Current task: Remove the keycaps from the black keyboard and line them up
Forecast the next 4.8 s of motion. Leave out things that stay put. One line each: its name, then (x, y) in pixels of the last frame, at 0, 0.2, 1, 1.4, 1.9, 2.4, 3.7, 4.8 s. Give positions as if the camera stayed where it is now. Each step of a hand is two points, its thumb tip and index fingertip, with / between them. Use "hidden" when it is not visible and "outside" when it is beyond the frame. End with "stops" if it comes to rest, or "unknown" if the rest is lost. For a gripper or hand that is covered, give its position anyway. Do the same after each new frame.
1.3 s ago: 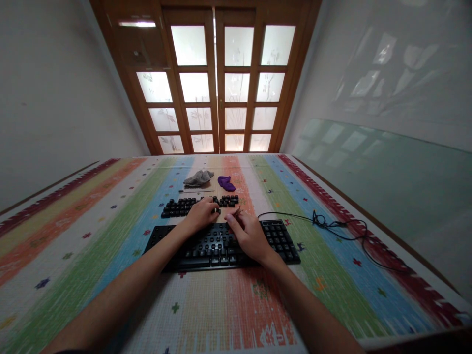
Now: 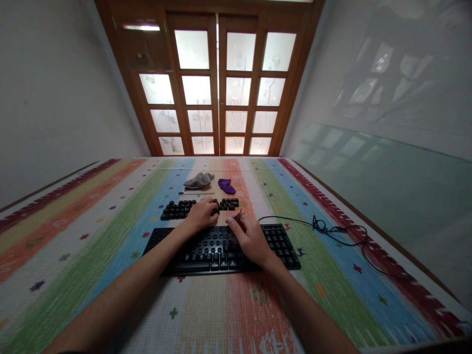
wire keycap puller: (237, 215) (237, 216) (235, 220) (235, 224) (234, 225) (229, 227) (234, 219) (236, 219)
left hand: (216, 214)/(217, 212) (216, 214)/(217, 212) (215, 215)/(217, 213) (215, 215)/(217, 212) (216, 226)/(218, 225) (211, 245)/(218, 239) (219, 250)/(221, 231) (217, 244)/(219, 239)
right hand: (228, 219)/(230, 230) (229, 219)/(229, 228) (226, 226)/(231, 237) (225, 233)/(230, 238) (223, 235)/(228, 239) (220, 233)/(223, 239) (226, 221)/(228, 234) (227, 221)/(229, 235)

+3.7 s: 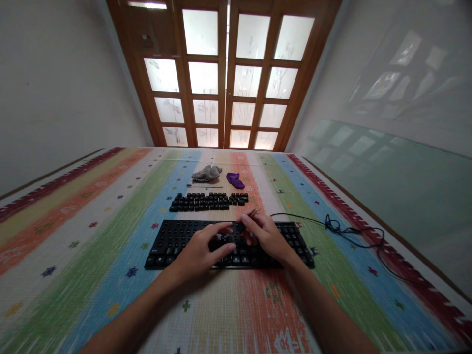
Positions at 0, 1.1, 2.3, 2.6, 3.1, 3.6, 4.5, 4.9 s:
wire keycap puller: (249, 215) (251, 215) (261, 207) (262, 207) (261, 207) (262, 207) (271, 211) hidden
small black keycap: (236, 227) (230, 234) (233, 205) stops
left hand: (232, 246)/(233, 227) (230, 239)/(231, 234) (231, 209)/(232, 208) (232, 210)/(232, 207) (230, 208)/(231, 206) (235, 220)/(237, 220) (245, 249)/(246, 245) (246, 248)/(245, 245)
right hand: (242, 216)/(241, 230) (243, 217)/(243, 231) (255, 208)/(252, 218) (254, 208)/(252, 218) (253, 208)/(253, 219) (257, 206)/(252, 215) (264, 214)/(262, 224) (256, 247)/(258, 246)

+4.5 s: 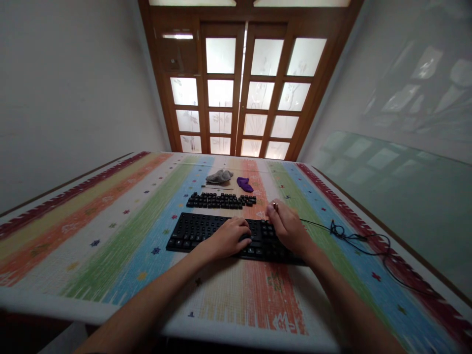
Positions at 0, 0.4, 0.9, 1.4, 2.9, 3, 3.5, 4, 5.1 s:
wire keycap puller: (274, 206) hidden hidden hidden hidden hidden hidden hidden (256, 187)
wide black keycap: hidden hidden (258, 233) (259, 237) (250, 210) (250, 209) (248, 207) stops
left hand: (251, 242)/(252, 239) (252, 241)/(251, 239) (253, 240)/(253, 240) (252, 240)/(256, 238) (208, 206)/(209, 202) (200, 202)/(201, 200) (186, 203)/(187, 202) (186, 204)/(187, 203) (184, 203)/(186, 208)
right hand: (268, 208)/(267, 218) (261, 241)/(263, 241) (260, 239)/(260, 241) (261, 242)/(257, 238) (253, 213)/(254, 212) (252, 213)/(254, 212) (253, 212)/(254, 214) (251, 211)/(252, 209) (252, 189)/(246, 192)

